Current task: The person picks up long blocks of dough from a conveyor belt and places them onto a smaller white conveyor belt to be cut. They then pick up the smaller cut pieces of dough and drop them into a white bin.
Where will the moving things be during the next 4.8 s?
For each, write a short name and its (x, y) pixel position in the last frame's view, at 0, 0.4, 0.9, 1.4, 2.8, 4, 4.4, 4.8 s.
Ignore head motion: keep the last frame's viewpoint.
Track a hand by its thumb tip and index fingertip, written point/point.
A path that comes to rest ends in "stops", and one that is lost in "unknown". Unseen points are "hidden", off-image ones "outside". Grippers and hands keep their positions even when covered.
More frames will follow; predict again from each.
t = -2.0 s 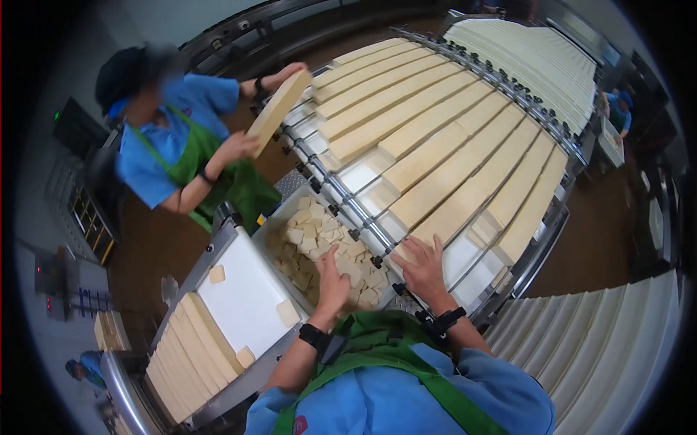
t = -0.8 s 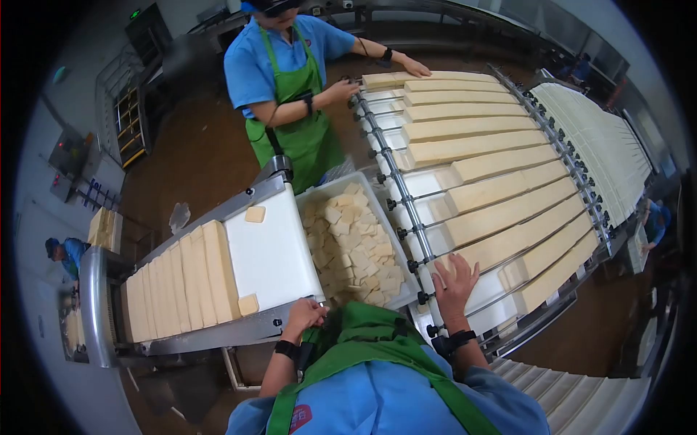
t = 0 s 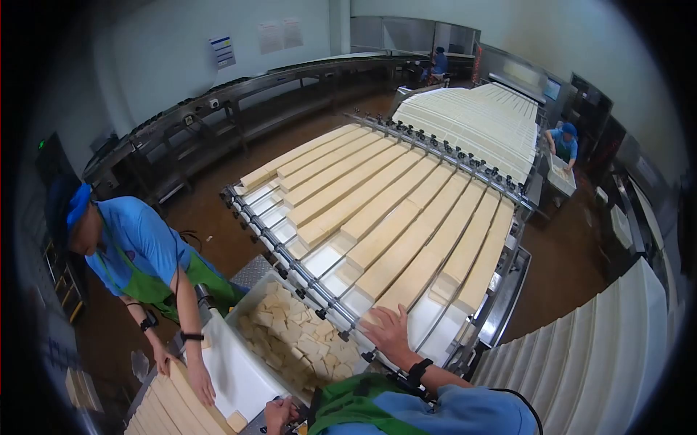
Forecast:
long dough block: hidden hidden (187, 406) (187, 406) (167, 415) (200, 377) (275, 347) (413, 331)
left hand: (288, 396)/(295, 409) (289, 397)/(295, 410) (290, 398)/(295, 410) (288, 397)/(296, 410) (225, 431)/outside (237, 414)/(212, 406) (264, 383)/(245, 365) (385, 379)/(371, 349)
right hand: (366, 334)/(361, 322) (367, 332)/(363, 322) (372, 328)/(362, 324) (369, 331)/(360, 327) (178, 379)/(168, 369) (214, 347)/(219, 332) (312, 319)/(326, 304) (438, 287)/(445, 282)

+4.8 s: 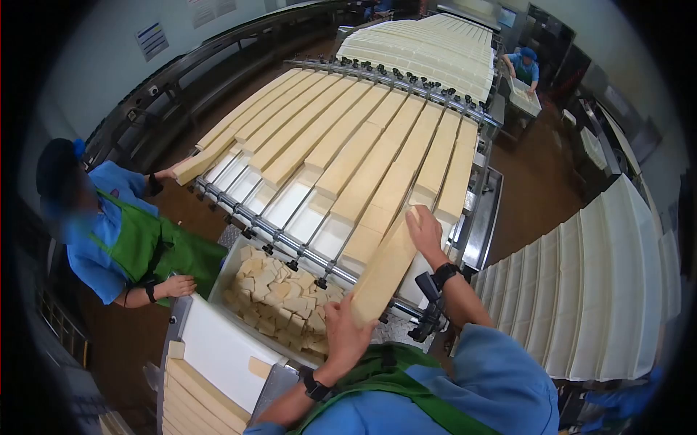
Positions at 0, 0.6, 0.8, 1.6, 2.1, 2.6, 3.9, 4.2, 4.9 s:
long dough block: (387, 264) (399, 255) (401, 250) (403, 229) (348, 238) hidden (372, 222) stops
long dough block: (209, 394) (209, 394) (209, 394) (209, 394) (209, 394) (217, 372) (246, 330) (349, 273) (432, 257)
small square dough piece: (259, 368) (259, 368) (259, 368) (259, 368) (237, 380) hidden hidden hidden hidden
left hand: (372, 323)/(349, 293) (370, 301)/(360, 282) (375, 293)/(364, 276) (369, 289)/(370, 256) (246, 376)/(227, 372) (247, 402)/(229, 415) (253, 375)/(227, 371) (313, 328)/(288, 304) (414, 296)/(393, 282)
right hand: (408, 213)/(415, 207) (398, 211)/(413, 196) (403, 209)/(417, 197) (385, 283)/(382, 253) (324, 299)/(311, 272) (183, 365)/(170, 355) (231, 299)/(231, 276) (383, 229)/(397, 215) (438, 223)/(444, 208)

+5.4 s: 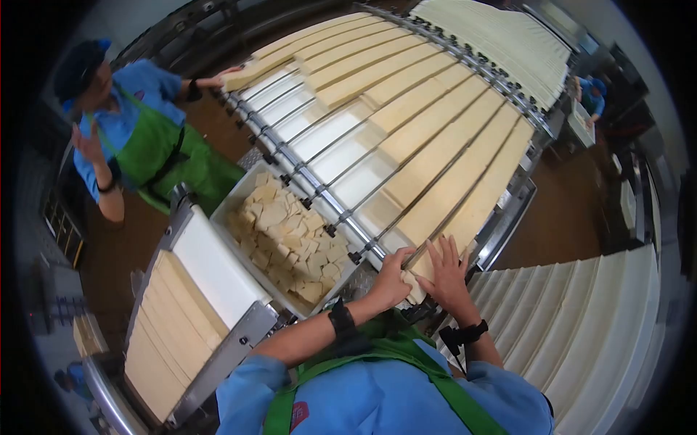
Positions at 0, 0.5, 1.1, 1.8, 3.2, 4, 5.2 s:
long dough block: (457, 232) (457, 202) hidden hidden (476, 175) (476, 175) hidden
long dough block: (194, 296) (194, 296) (197, 289) (211, 273) (315, 138) (333, 118) (342, 113)
long dough block: hidden hidden (181, 319) (181, 319) (181, 319) (181, 319) (191, 303)
thin dough offcut: (414, 288) (288, 264) hidden hidden hidden hidden hidden
left hand: (407, 284)/(411, 249) (288, 271)/(273, 256) (218, 333)/(198, 337) (222, 317)/(197, 318) (293, 162)/(277, 136) (293, 152)/(281, 142) (210, 335)/(193, 346)
right hand: (417, 279)/(430, 242) (386, 260)/(391, 222) (170, 273)/(160, 262) (181, 245)/(178, 229) (337, 110)/(357, 107) (293, 146)/(298, 122) (162, 284)/(156, 272)

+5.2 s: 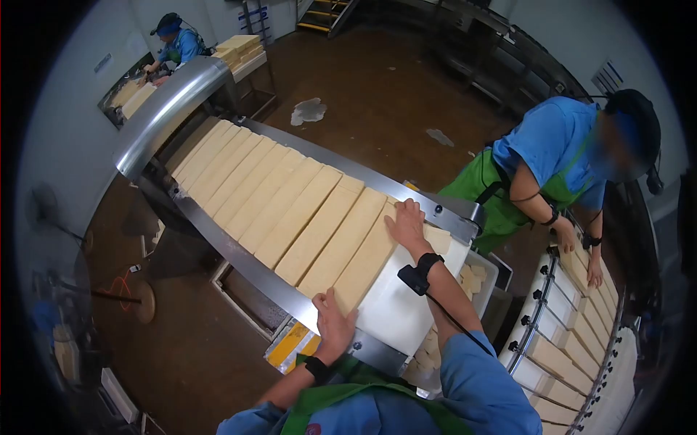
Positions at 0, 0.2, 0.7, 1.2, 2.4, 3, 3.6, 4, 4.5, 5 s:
long dough block: (368, 259) (368, 261) (410, 283) (460, 321) (543, 380) stops
left hand: (355, 312)/(331, 289) (358, 312)/(334, 289) (381, 318)/(369, 287) (417, 330)/(424, 305) (531, 379)/(547, 361) (508, 360)/(528, 349) (430, 356)/(439, 350) (426, 360)/(435, 353) (431, 354)/(440, 347) (322, 312)/(305, 299)
right hand: (385, 220)/(395, 206) (384, 220)/(393, 208) (443, 257)/(458, 250) (494, 321)/(514, 320) (546, 380)/(556, 385) (518, 372)/(529, 362) (519, 368)/(527, 362) (520, 368)/(524, 360) (520, 367)/(527, 356) (500, 342)/(512, 328)

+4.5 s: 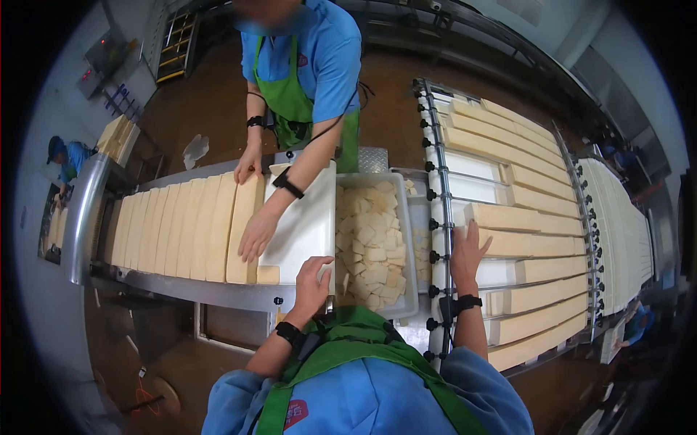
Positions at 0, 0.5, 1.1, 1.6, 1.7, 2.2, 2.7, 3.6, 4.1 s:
long dough block: (220, 228) (220, 228) (220, 225) (223, 224) (231, 223) (275, 219) (450, 248) (513, 265) (510, 266)
left hand: (327, 270)/(331, 259) (232, 286)/(215, 282) (234, 271)/(211, 264) (238, 269)/(214, 261) (242, 266)/(217, 258) (263, 259)/(244, 234) (388, 264)/(387, 230) (452, 269)/(476, 251) (388, 265)/(397, 243)
right hand: (458, 241)/(458, 226) (389, 224)/(390, 203) (235, 191)/(234, 176) (237, 189)/(242, 176) (248, 187)/(254, 176) (304, 190)/(319, 188) (491, 245)/(501, 246) (456, 276)/(473, 256) (457, 276)/(458, 268)

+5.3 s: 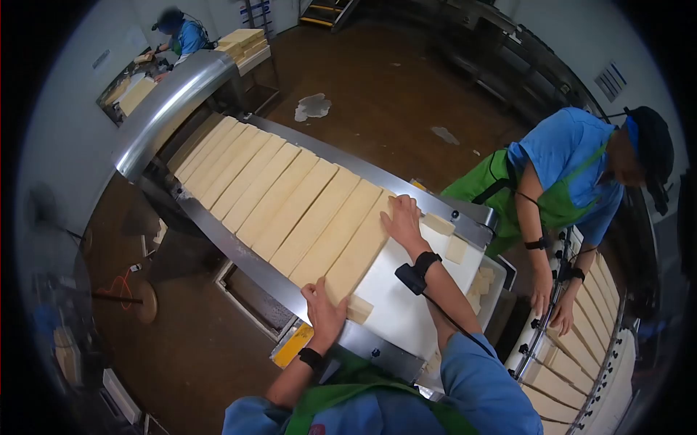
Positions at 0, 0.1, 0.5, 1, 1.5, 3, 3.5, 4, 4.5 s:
long dough block: (359, 248) (359, 250) (363, 252) (415, 279) (443, 304) (503, 415) (503, 415) (497, 412) (492, 409)
left hand: (346, 300)/(322, 278) (347, 300)/(323, 278) (352, 301)/(326, 278) (376, 302)/(371, 267) (409, 316)/(416, 291) (503, 429)/(519, 416) (502, 430)/(519, 415) (500, 426)/(518, 411) (498, 425)/(514, 411)
right hand: (382, 215)/(390, 199) (381, 212)/(390, 198) (378, 210)/(393, 201) (456, 262)/(472, 258) (495, 326)/(512, 327) (528, 421)/(535, 428) (532, 418)/(536, 426) (533, 414)/(527, 421) (530, 411)/(522, 420)

